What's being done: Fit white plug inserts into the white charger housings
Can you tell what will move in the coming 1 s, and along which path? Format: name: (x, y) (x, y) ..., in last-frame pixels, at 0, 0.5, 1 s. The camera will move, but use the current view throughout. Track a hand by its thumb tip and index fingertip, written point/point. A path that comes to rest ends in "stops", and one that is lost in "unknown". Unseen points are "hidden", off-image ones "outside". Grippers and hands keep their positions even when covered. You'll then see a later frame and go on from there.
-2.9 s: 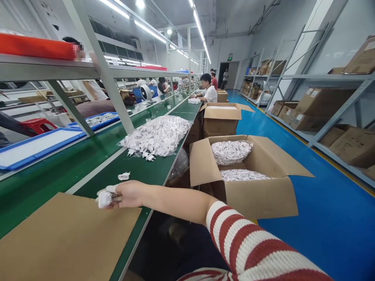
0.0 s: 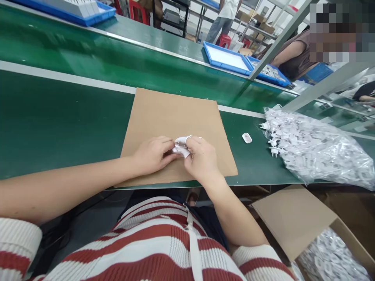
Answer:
white charger housing: (176, 151) (176, 149) (174, 143)
right hand: (188, 151)/(177, 145) (184, 147)/(176, 141) (180, 144)/(175, 129)

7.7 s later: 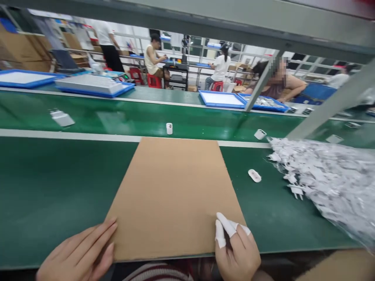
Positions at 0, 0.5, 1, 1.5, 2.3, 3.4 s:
white plug insert: (254, 176) (254, 176) (254, 176) (254, 176) (229, 176) (200, 196)
white charger housing: (169, 128) (169, 128) (152, 121) (162, 139) (182, 175) (186, 176)
right hand: (219, 224)/(219, 213) (221, 224)/(221, 216) (225, 216)/(221, 207) (252, 202)/(247, 191) (226, 178)/(232, 170) (209, 195)/(203, 194)

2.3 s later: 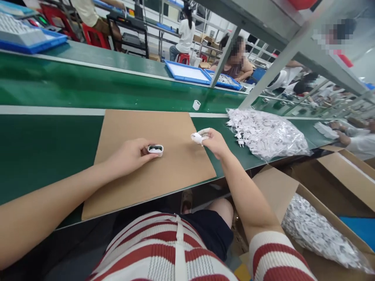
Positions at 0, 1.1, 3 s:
white plug insert: (196, 138) (175, 158) (150, 150)
white charger housing: (155, 150) (160, 150) (152, 157)
left hand: (160, 154)/(159, 149) (159, 156)/(159, 149) (157, 155)/(154, 158)
right hand: (194, 139)/(198, 134) (182, 155)/(177, 156) (159, 152)/(152, 142)

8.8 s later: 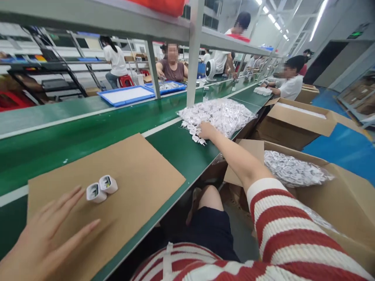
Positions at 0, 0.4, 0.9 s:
white charger housing: (108, 184) (109, 184) (128, 186)
white plug insert: hidden (193, 134) (161, 154)
right hand: (200, 134)/(198, 129) (196, 135)/(190, 134) (157, 153)/(159, 152)

